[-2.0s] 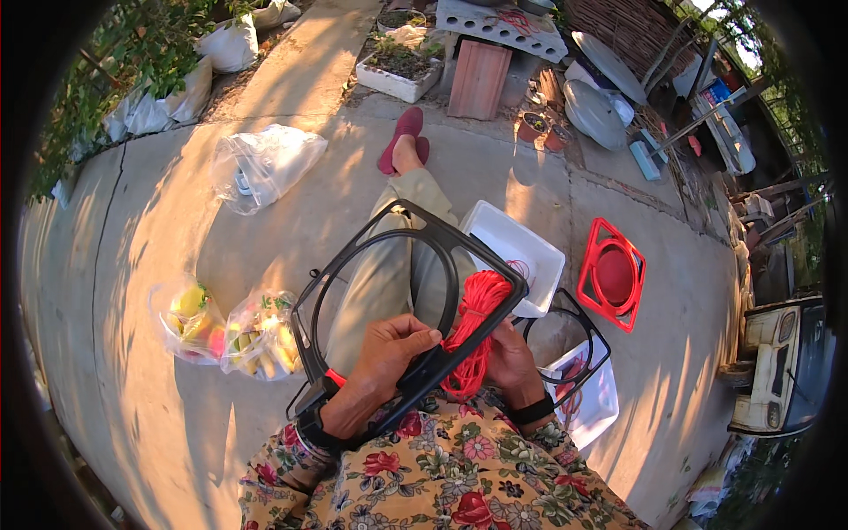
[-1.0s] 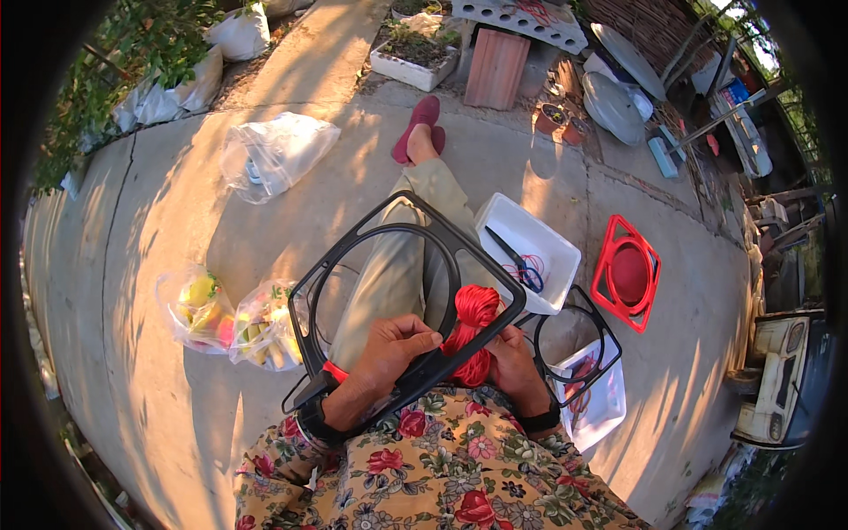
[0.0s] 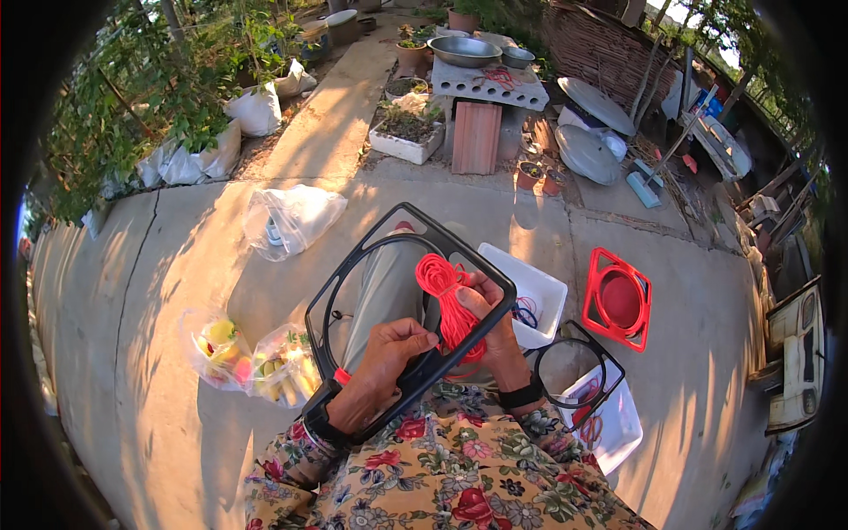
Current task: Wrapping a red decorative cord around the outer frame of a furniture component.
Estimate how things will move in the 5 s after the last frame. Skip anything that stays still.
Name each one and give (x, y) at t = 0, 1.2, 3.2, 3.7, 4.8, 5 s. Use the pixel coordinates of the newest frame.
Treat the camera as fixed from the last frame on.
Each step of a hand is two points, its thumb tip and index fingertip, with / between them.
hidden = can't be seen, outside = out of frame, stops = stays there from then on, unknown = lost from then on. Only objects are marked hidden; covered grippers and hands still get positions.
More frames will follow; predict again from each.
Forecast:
black plastic square frame with inner ring: (398, 311) (410, 293) (420, 299) (402, 287) (408, 293) (408, 294)
bundle of red cord: (450, 302) (443, 305) (413, 287) (584, 348) (550, 354) (505, 336)
left hand: (432, 336)/(430, 342) (434, 335)/(437, 334) (398, 358)/(389, 361) (391, 310)/(391, 323) (430, 328)/(422, 329) (441, 334)/(431, 334)
right hand: (461, 289)/(468, 282) (471, 285)/(466, 283) (452, 283)/(422, 269) (609, 324)/(589, 321) (564, 340)/(552, 335) (513, 321)/(506, 306)

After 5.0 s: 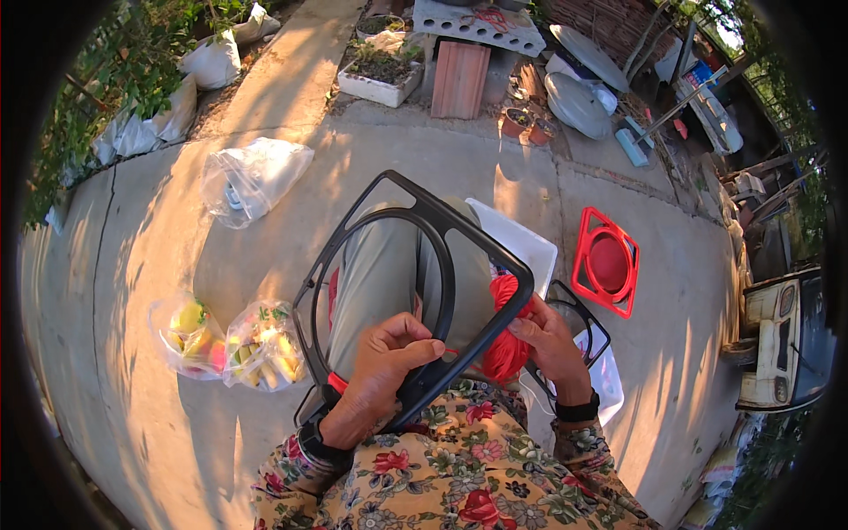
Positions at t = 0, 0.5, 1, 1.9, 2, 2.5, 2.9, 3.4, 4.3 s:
black plastic square frame with inner ring: (398, 294) (382, 293) (387, 292) (408, 304) (403, 308) (403, 314) (367, 288) (313, 287) (255, 133)
bundle of red cord: (507, 331) (474, 319) (441, 299) (454, 321) (451, 323) (455, 333) (456, 278) (557, 350) (629, 290)
left hand: (440, 343)/(429, 342) (436, 352)/(425, 350) (435, 350)/(427, 349) (439, 377)/(432, 377) (436, 381)/(430, 381) (430, 398)/(429, 394) (353, 374)/(352, 369) (289, 300)/(307, 307) (159, 169)/(212, 163)
right hand: (518, 318)/(507, 295) (476, 335)/(478, 307) (456, 289)/(463, 273) (489, 305)/(412, 281) (467, 299)/(405, 271) (488, 289)/(413, 275) (514, 260)/(478, 260) (570, 325)/(553, 311) (642, 275)/(621, 231)

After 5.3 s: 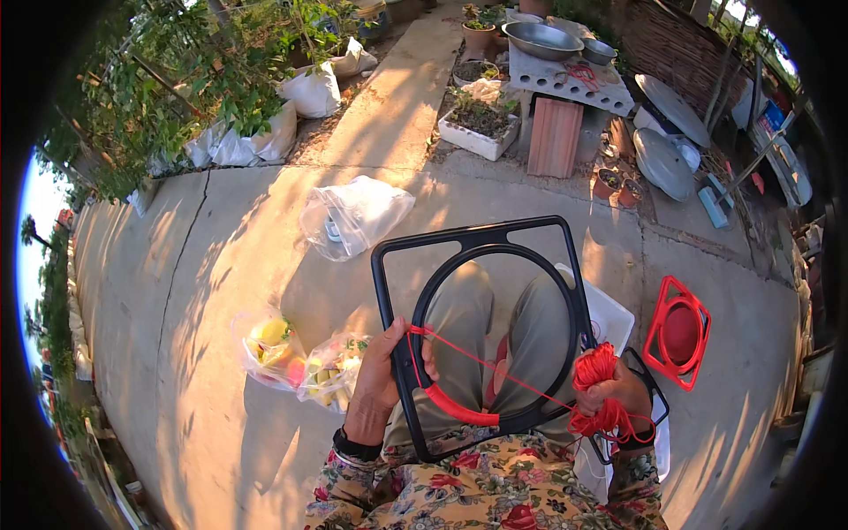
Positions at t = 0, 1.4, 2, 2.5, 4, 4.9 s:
black plastic square frame with inner ring: (488, 334) (541, 354) (538, 364) (538, 358) (540, 353) (526, 349)
bundle of red cord: (599, 394) (599, 350) (480, 299) (498, 295) (498, 292) (481, 313)
left hand: (391, 315)/(428, 328) (487, 328)/(482, 332) (486, 335)/(483, 340) (488, 338)/(485, 343) (481, 338)/(482, 338) (457, 331)/(460, 335)
right hand: (591, 393)/(581, 376) (593, 347)/(588, 314) (481, 316)/(484, 268) (508, 301)/(499, 273) (481, 321)/(478, 303) (532, 348)/(539, 336)

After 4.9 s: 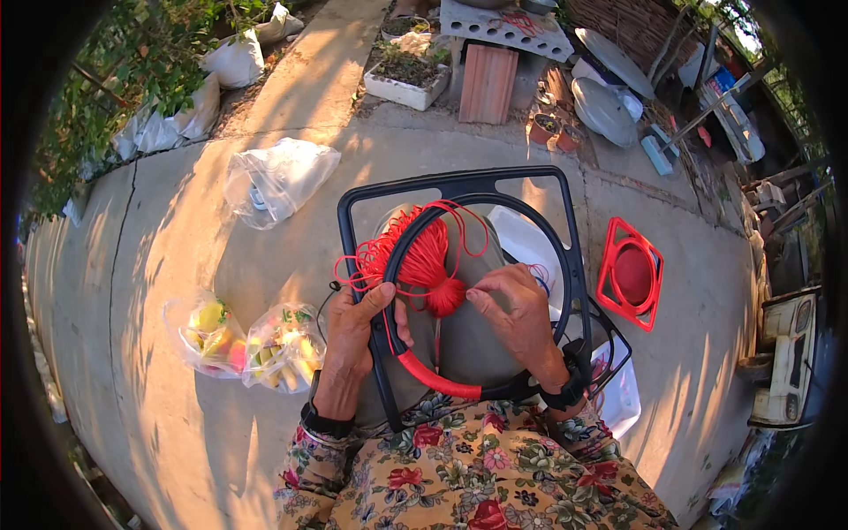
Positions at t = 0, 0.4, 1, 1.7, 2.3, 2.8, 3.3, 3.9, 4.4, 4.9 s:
black plastic square frame with inner ring: (470, 294) (464, 291) (474, 297) (483, 297) (510, 305) (492, 299) (508, 306) (488, 297) (483, 297) (508, 295)
bundle of red cord: (413, 258) (435, 261) (590, 392) (593, 350) (462, 240) (454, 237) (459, 251) (435, 221) (390, 234) (499, 283)
left hand: (387, 282)/(392, 287) (377, 282)/(381, 287) (387, 278)/(390, 289) (410, 279)/(416, 286) (460, 286)/(459, 293) (446, 284)/(447, 290) (472, 286)/(473, 295) (427, 289)/(432, 292) (414, 294)/(420, 296) (438, 291)/(444, 296)
right hand: (478, 292)/(484, 278) (473, 306)/(483, 277) (634, 359)/(603, 353) (610, 311)/(596, 315) (478, 258)/(458, 212) (467, 263)/(465, 220) (480, 239)/(466, 213) (476, 310)/(477, 286) (429, 258)/(432, 217) (549, 278)/(545, 263)

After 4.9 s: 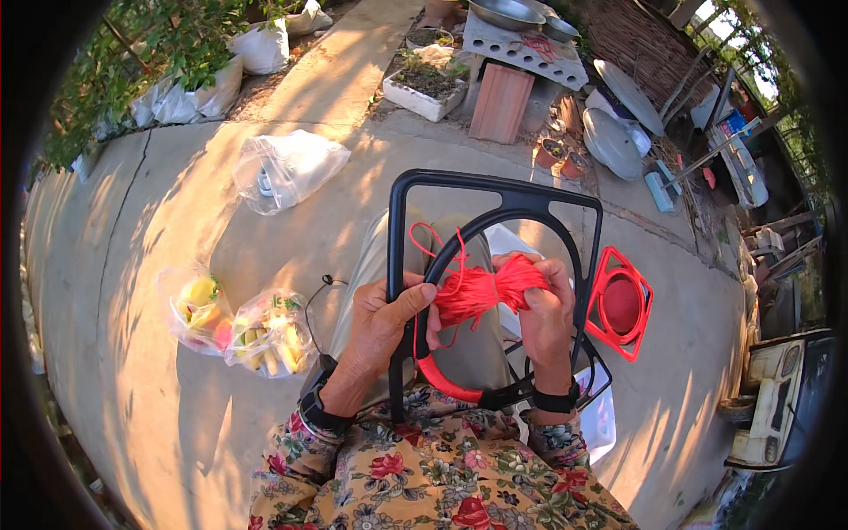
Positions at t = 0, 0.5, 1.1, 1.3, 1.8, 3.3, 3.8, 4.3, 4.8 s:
black plastic square frame with inner ring: (496, 299) (504, 311) (498, 313) (495, 311) (481, 313) (491, 304) (461, 297) (488, 306) (487, 312)
bundle of red cord: (488, 288) (556, 428) (572, 414) (614, 363) (445, 233) (461, 234) (471, 312) (547, 404) (572, 392)
left hand: (430, 287)/(435, 293) (456, 270)/(458, 284) (442, 274)/(445, 285) (441, 278)/(442, 290) (446, 284)/(448, 294) (439, 281)/(442, 288) (395, 280)/(395, 285) (412, 272)/(419, 284) (418, 278)/(424, 290)
right hand: (536, 288)/(533, 274) (587, 401)/(574, 388) (601, 385)/(590, 372) (648, 322)/(639, 312) (453, 265)/(435, 238) (440, 279)/(438, 266) (503, 354)/(511, 331) (603, 372)/(572, 371) (585, 367)/(575, 351)

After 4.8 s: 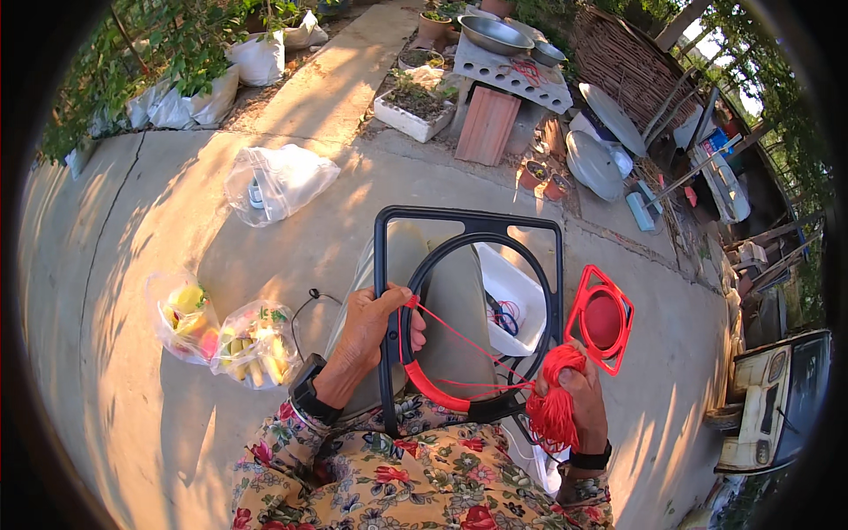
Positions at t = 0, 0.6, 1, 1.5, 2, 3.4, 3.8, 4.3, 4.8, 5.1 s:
black plastic square frame with inner ring: (473, 321) (460, 321) (466, 318) (466, 316) (449, 311) (469, 317) (461, 316) (457, 316) (461, 313) (464, 311)
bundle of red cord: (556, 395) (432, 248) (459, 237) (437, 248) (459, 326) (577, 328) (417, 255) (408, 259) (459, 231) (436, 252)
left hand: (407, 288)/(412, 300) (422, 291)/(427, 309) (436, 292)/(444, 307) (416, 293)/(424, 303) (385, 288)/(397, 295) (410, 285)/(414, 301) (420, 290)/(426, 303) (419, 290)/(426, 303) unknown
right hand: (568, 371)/(558, 357) (434, 284)/(420, 250) (427, 269)/(427, 264) (447, 297)/(455, 275) (475, 363)/(492, 341) (574, 333)/(592, 305) (444, 266)/(415, 230) (422, 266)/(405, 251) (415, 261)/(414, 256) (472, 317)/(471, 306)

